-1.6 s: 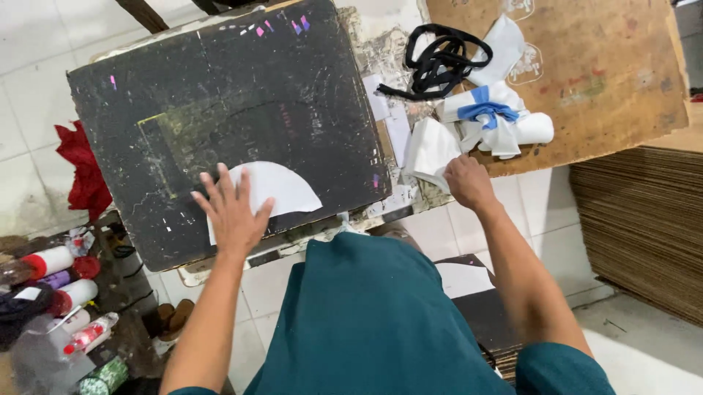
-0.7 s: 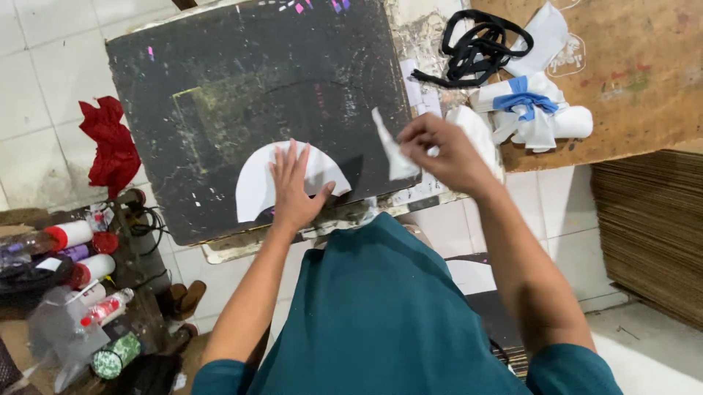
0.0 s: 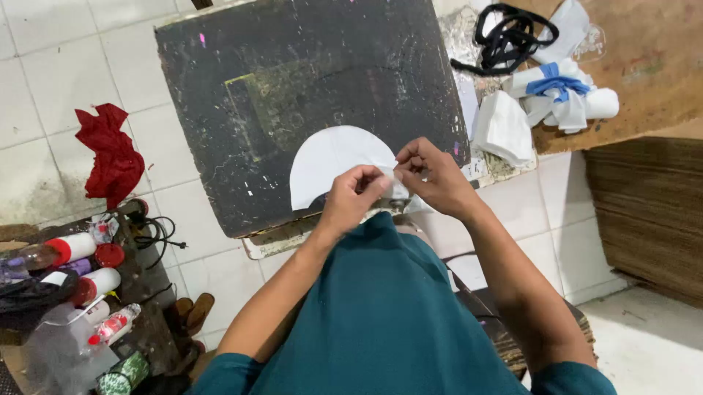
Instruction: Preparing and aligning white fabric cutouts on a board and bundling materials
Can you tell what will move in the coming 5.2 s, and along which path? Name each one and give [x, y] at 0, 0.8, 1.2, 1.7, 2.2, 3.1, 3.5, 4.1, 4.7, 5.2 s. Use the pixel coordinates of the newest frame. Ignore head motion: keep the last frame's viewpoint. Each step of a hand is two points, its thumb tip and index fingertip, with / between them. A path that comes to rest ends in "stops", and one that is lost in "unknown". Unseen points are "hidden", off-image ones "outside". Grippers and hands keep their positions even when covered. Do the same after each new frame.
white semicircular fabric cutout: [393, 184] [354, 134] [346, 128] [351, 122] [314, 46] [307, 40] stops
left hand: [391, 176]/[386, 178] [305, 143]/[308, 127] [309, 173]/[311, 162] [306, 123]/[300, 126] [254, 33]/[256, 24] [259, 50]/[257, 49] [261, 55]/[255, 50] [260, 49]/[251, 50] [233, 53]/[229, 53] [273, 56]/[243, 41]
right hand: [401, 176]/[400, 162] [398, 121]/[390, 104] [400, 141]/[393, 132] [393, 102]/[397, 104] [357, 24]/[350, 12] [359, 41]/[356, 35] [357, 42]/[355, 33] [359, 41]/[361, 39] [375, 25]/[370, 19] [333, 45]/[334, 20]

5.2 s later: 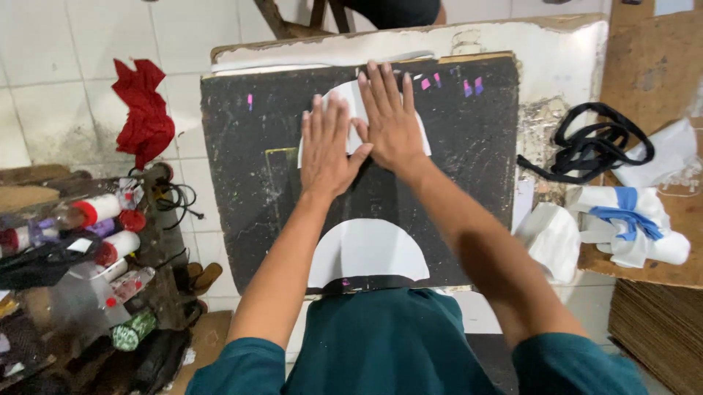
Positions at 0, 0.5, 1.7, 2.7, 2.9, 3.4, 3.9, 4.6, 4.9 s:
white semicircular fabric cutout: hidden hidden [556, 244] [587, 270] [591, 304] [476, 342] [400, 309] [370, 235] [366, 237]
left hand: [318, 146]/[289, 124] [337, 192]/[297, 154] [455, 338]/[456, 327] [480, 355]/[470, 334] [536, 376]/[527, 353] [469, 351]/[462, 353] [346, 331]/[359, 321] [329, 265]/[321, 265] [321, 253]/[309, 243]
right hand: [388, 146]/[396, 120] [403, 181]/[426, 145] [566, 267]/[567, 261] [617, 270]/[619, 271] [596, 332]/[591, 334] [501, 354]/[499, 356] [447, 318]/[439, 308] [410, 244]/[420, 243] [414, 238]/[424, 239]

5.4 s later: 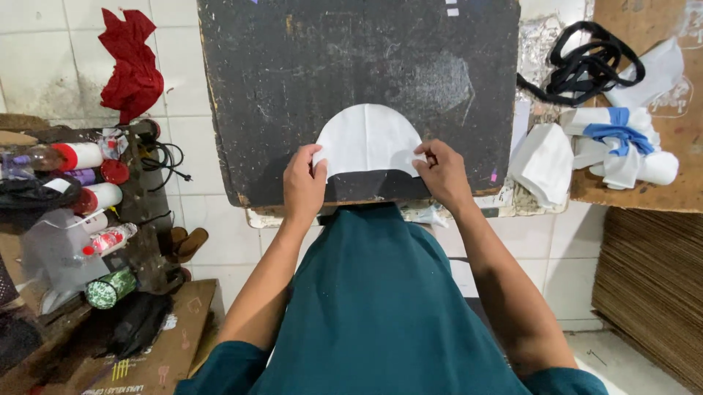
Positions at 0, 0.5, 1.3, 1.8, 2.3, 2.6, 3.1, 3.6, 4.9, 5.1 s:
white semicircular fabric cutout: [367, 138] [369, 160] stops
white semicircular fabric cutout: hidden hidden hidden hidden hidden hidden hidden [549, 165] [622, 178] [595, 169]
left hand: [322, 162]/[319, 149] [317, 186]/[318, 182] [362, 187]/[364, 174] [370, 191]/[353, 144] [360, 193]/[330, 153] [404, 179]/[394, 136] [405, 180]/[397, 137] [452, 180]/[432, 142] [457, 177]/[430, 136] [477, 193]/[470, 165]
right hand: [417, 166]/[419, 155] [422, 185]/[420, 180] [400, 187]/[398, 172] [361, 196]/[363, 161] [399, 210]/[424, 172] [412, 217]/[436, 186] [524, 206]/[538, 179] [571, 161]/[570, 155] [627, 168]/[624, 170] [601, 176]/[595, 180]

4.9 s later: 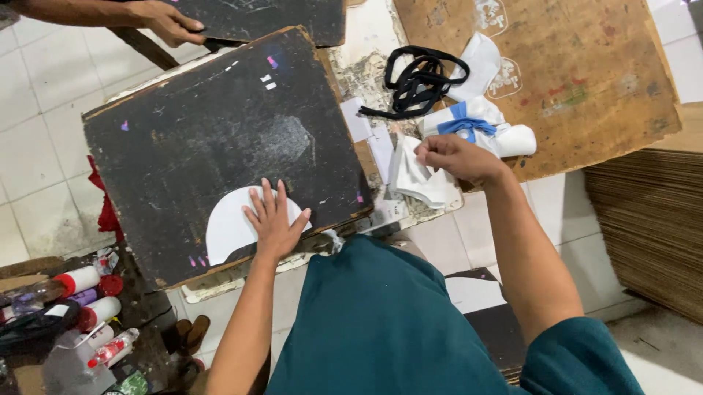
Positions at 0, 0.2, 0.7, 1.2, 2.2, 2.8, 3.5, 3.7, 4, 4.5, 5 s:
white semicircular fabric cutout: [417, 170] [358, 175] [243, 249] [217, 234] [168, 97] [188, 105] [193, 98] [196, 104] stops
left hand: [310, 210]/[281, 183] [306, 222]/[293, 200] [232, 256]/[232, 259] [217, 241]/[217, 241] [120, 141]/[125, 138] [140, 123]/[137, 126] [142, 123]/[141, 114] [144, 131]/[145, 124] [146, 131]/[144, 126] [148, 138]/[145, 132] [149, 138]/[146, 134]
right hand: [418, 160]/[418, 163] [366, 180]/[367, 183] [238, 255]/[248, 254] [199, 232]/[210, 237] [234, 100]/[220, 98] [224, 92]/[232, 91] [242, 94]/[238, 91] [245, 98]/[237, 97] [248, 103]/[242, 102] [245, 111]/[242, 108] [246, 113]/[244, 109]

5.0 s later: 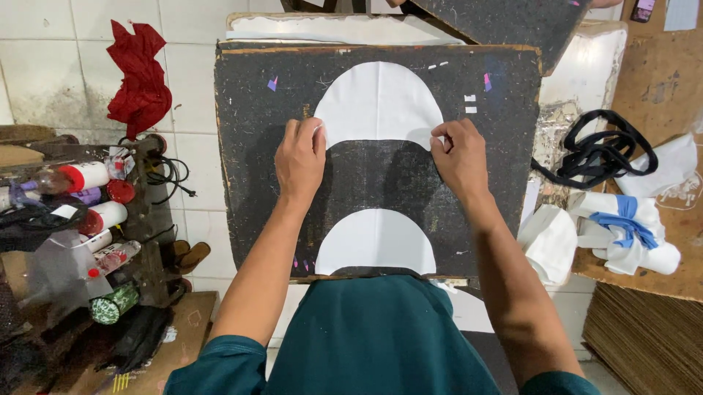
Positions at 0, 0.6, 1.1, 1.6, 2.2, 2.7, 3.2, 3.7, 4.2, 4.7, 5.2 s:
left hand: [319, 131]/[319, 126] [366, 156]/[352, 119] [385, 138]/[360, 90] [369, 131]/[341, 85] [339, 198]/[302, 165] [252, 302]/[238, 294] [441, 344]/[440, 334] [448, 360]/[450, 351] [473, 366]/[472, 352] [468, 375]/[465, 360] [465, 373]/[460, 357]
right hand: [436, 141]/[436, 135] [387, 160]/[393, 121] [363, 122]/[358, 75] [391, 131]/[401, 88] [424, 198]/[447, 159] [605, 276]/[609, 268] [565, 296]/[569, 284] [560, 286]/[565, 284] [557, 285]/[560, 283] stops

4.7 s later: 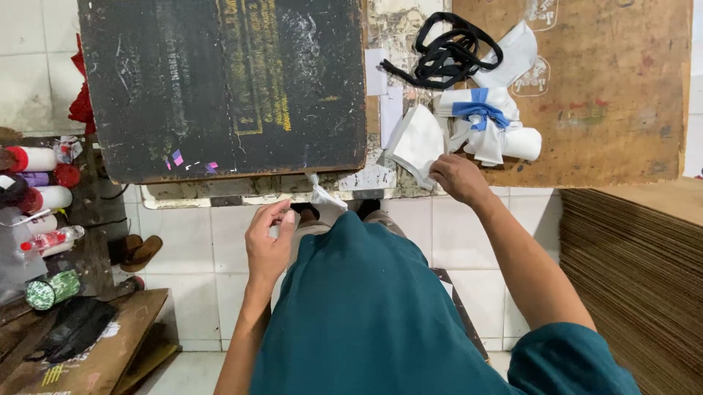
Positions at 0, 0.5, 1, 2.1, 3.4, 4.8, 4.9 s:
white semicircular fabric cutout: [418, 143] [419, 143] [441, 132] [124, 113] [185, 69] [216, 124] [219, 124]
left hand: [290, 213]/[289, 201] [292, 217]/[290, 205] [283, 213]/[283, 200] [147, 129]/[157, 132] [145, 85]/[145, 79] [171, 158]/[174, 159] [173, 158]/[171, 161]
right hand: [430, 176]/[432, 173] [431, 177]/[433, 173] [437, 95]/[433, 93] [127, 91]/[119, 93] [242, 31]/[246, 32] [281, 158]/[282, 153] [284, 160]/[285, 156]

